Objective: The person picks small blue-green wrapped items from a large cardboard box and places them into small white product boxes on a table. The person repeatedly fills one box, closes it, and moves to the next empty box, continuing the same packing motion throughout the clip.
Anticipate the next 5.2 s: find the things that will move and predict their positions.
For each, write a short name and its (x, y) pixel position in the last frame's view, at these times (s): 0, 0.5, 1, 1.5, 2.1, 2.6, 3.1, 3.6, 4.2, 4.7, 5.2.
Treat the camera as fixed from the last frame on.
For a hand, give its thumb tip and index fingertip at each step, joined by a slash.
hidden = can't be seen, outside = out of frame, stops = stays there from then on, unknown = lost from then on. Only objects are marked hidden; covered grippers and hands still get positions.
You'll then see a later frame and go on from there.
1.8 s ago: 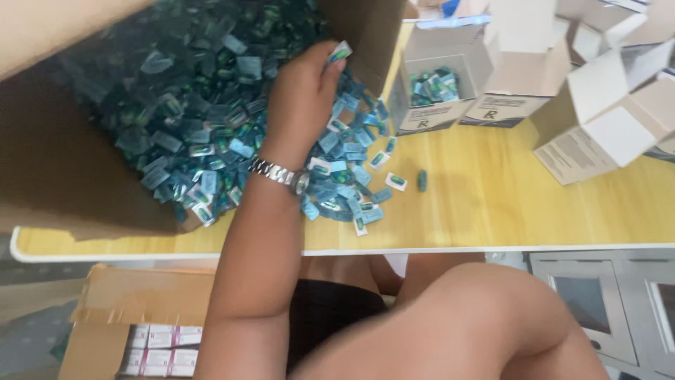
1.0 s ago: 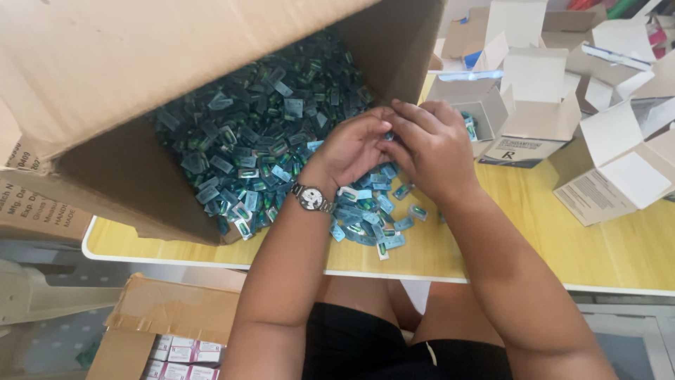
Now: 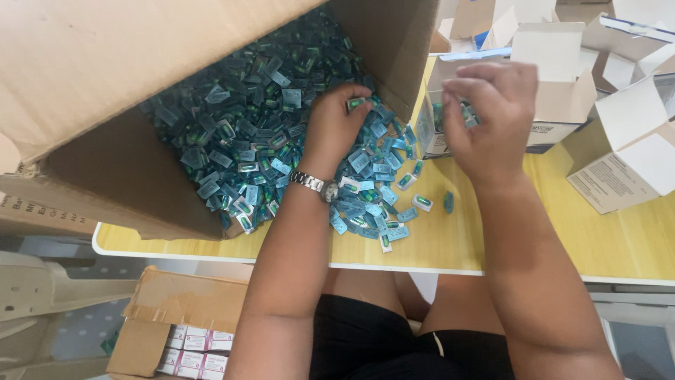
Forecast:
blue-green capsule blister: (356, 103) (394, 112) (397, 113) hidden hidden hidden hidden hidden hidden hidden hidden
blue-green capsule blister: hidden hidden hidden (388, 123) (441, 85) hidden hidden hidden hidden hidden hidden
blue-green capsule blister: hidden hidden hidden hidden hidden hidden (367, 118) (399, 117) (462, 95) hidden hidden
blue-green capsule blister: hidden hidden hidden hidden hidden hidden hidden hidden (385, 101) (404, 128) (403, 117)
left hand: (370, 108)/(368, 97) (384, 105)/(397, 99) (386, 105)/(399, 101) (387, 109)/(402, 101) (386, 112)/(390, 94) (376, 147)/(372, 125) (366, 112)/(370, 107) (389, 113)/(399, 102) (385, 105)/(394, 86) (397, 114)/(414, 103) (389, 103)/(422, 102)
right hand: (453, 98)/(451, 92) (394, 129)/(397, 101) (406, 123)/(408, 109) (432, 109)/(445, 87) (444, 99)/(453, 79) (333, 301)/(319, 297) (398, 139)/(396, 130) (398, 128)/(407, 105) (459, 104)/(472, 92) (401, 138)/(411, 110) (407, 124)/(414, 113)

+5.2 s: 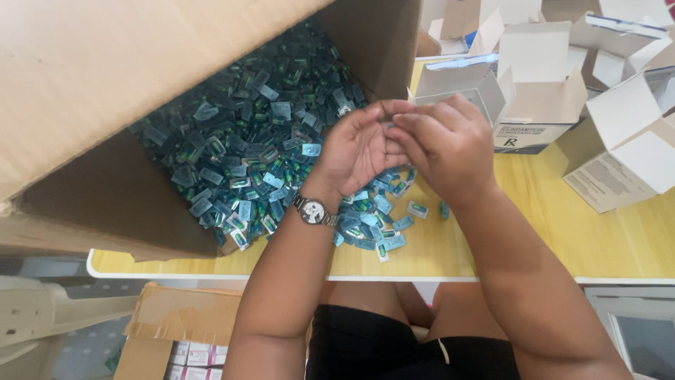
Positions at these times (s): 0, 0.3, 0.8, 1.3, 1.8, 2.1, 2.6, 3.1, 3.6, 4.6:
white Rx medicine box: (460, 110) (460, 110) (451, 116) (458, 118) (449, 134) (444, 142) (445, 142) (445, 143) (444, 148) (466, 120)
blue-green capsule blister: (390, 125) (457, 93) hidden hidden hidden hidden hidden hidden hidden hidden
left hand: (377, 110)/(409, 108) (411, 127)/(395, 105) (432, 157)/(414, 102) (435, 164)/(430, 111) (423, 163)/(427, 129) (415, 165)/(412, 125) (416, 165)/(418, 110) (418, 168)/(432, 121) (413, 168)/(428, 128) (410, 142)/(435, 97)
right hand: (395, 131)/(401, 120) (457, 90)/(463, 85) (511, 73)/(505, 67) (480, 92)/(472, 85) (499, 73)/(513, 60) (455, 134)/(456, 115) (446, 153)/(446, 131) (443, 140)/(440, 130) (445, 312)/(423, 295) (427, 261)/(414, 238)

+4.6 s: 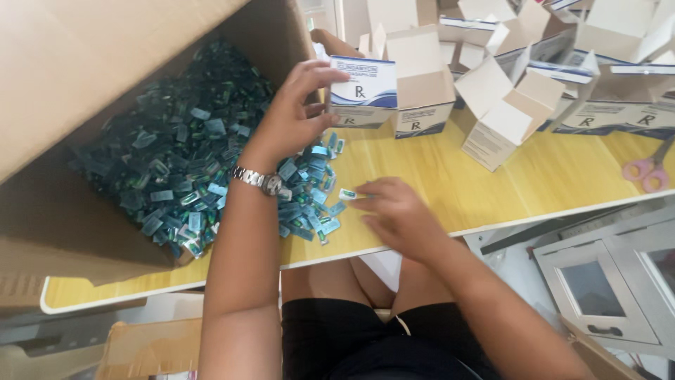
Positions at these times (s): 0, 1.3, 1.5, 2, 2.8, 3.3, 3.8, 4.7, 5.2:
white Rx medicine box: (362, 93) outside outside hidden hidden hidden hidden hidden hidden
white Rx medicine box: (504, 125) (504, 125) (504, 125) (475, 132) (388, 142) stops
handful of blue-green capsule blisters: hidden hidden hidden hidden hidden (279, 108) (274, 131) (279, 137) (276, 138)
left hand: (336, 124)/(344, 83) (408, 215)/(420, 181) (400, 209)/(413, 177) (364, 205)/(364, 169) (325, 171)/(327, 170) (292, 98)/(293, 102) (257, 106)/(265, 112) (268, 108)/(275, 116) (262, 112)/(270, 119)
right hand: (368, 221)/(353, 202) outside outside (450, 172)/(467, 147) (357, 175)/(380, 146) (300, 178)/(286, 155) (293, 153)/(294, 118) (294, 151)/(291, 144) (301, 142)/(305, 139)

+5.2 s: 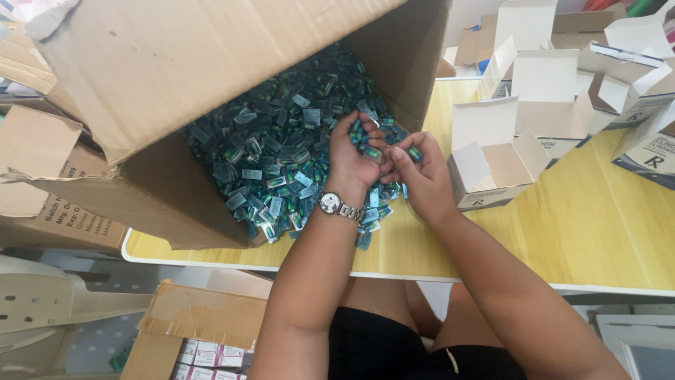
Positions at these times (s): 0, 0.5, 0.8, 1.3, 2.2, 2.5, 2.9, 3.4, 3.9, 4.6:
handful of blue-green capsule blisters: (367, 141) (370, 142) (371, 142) (371, 141) (379, 145) (377, 145) (390, 151) (387, 146) (390, 147) (392, 149)
left hand: (356, 112)/(361, 121) (358, 115)/(364, 124) (356, 114)/(361, 122) (357, 114)/(362, 122) (363, 117)/(370, 126) (363, 114)/(371, 123) (356, 114)/(365, 120) (364, 116)/(372, 123) (370, 116)/(380, 122) (368, 113)/(379, 118)
right hand: (396, 152)/(400, 149) (381, 159)/(386, 157) (399, 142)/(395, 147) (388, 155)/(389, 155) (386, 158)/(390, 157) (391, 153)/(390, 157) (418, 136)/(413, 139) (388, 157)/(390, 158) (409, 140)/(405, 137) (406, 146)/(406, 147)

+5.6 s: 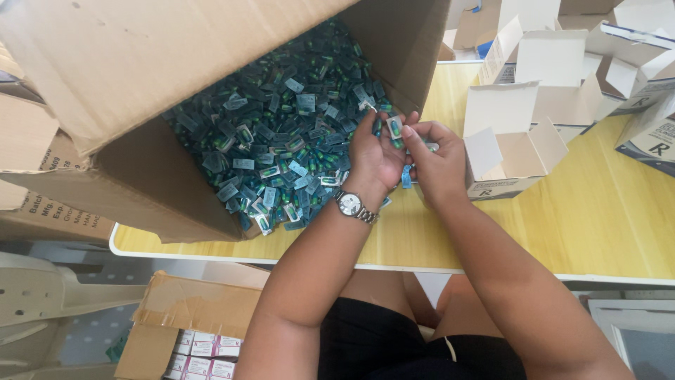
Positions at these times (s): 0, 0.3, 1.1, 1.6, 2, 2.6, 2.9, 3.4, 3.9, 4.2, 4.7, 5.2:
handful of blue-green capsule blisters: (401, 135) (407, 142) (406, 145) (409, 143) (419, 155) (456, 145) (547, 92) (528, 120) (507, 152) (493, 173) stops
handful of blue-green capsule blisters: hidden hidden hidden hidden hidden hidden hidden hidden hidden (369, 111) (359, 104) (383, 115)
left hand: (371, 112)/(383, 119) (361, 110)/(373, 118) (380, 109)/(389, 119) (367, 103)/(380, 111) (423, 114)/(419, 118) (377, 85)/(387, 103) (382, 86)/(392, 105) (380, 86)/(391, 104) (369, 87)/(379, 91) (367, 100)/(369, 89) (369, 97)/(370, 85) (364, 88)/(375, 90)
right hand: (404, 130)/(404, 136) (423, 124)/(417, 127) (389, 150)/(395, 138) (402, 140)/(403, 127) (433, 117)/(406, 128) (481, 103)/(447, 119) (549, 54)/(545, 61) (481, 116)/(497, 121) (488, 126)/(481, 110) (369, 183)/(375, 129) (382, 162)/(382, 142) (410, 118)/(412, 105)

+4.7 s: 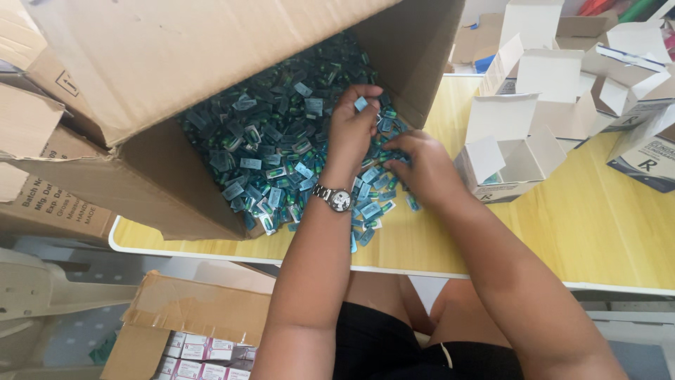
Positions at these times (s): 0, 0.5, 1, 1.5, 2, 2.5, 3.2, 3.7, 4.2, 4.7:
handful of blue-green capsule blisters: (367, 110) (389, 121) (387, 129) (388, 132) (383, 128) (384, 132) (381, 131) (377, 129) (389, 135) (379, 133)
left hand: (376, 103)/(378, 92) (372, 95)/(381, 97) (376, 111)/(405, 107) (372, 113)/(404, 110) (358, 112)/(389, 102) (363, 117)/(392, 109) (361, 114)/(390, 106) (356, 111)/(384, 101) (370, 111)/(404, 105) (359, 111)/(391, 100)
right hand: (388, 166)/(387, 146) (416, 124)/(418, 112) (399, 137)/(396, 124) (406, 135)/(412, 117) (414, 130)/(423, 122) (397, 144)/(417, 125) (392, 144)/(399, 130) (443, 115)/(428, 120) (404, 136)/(416, 127) (447, 123)/(448, 117)

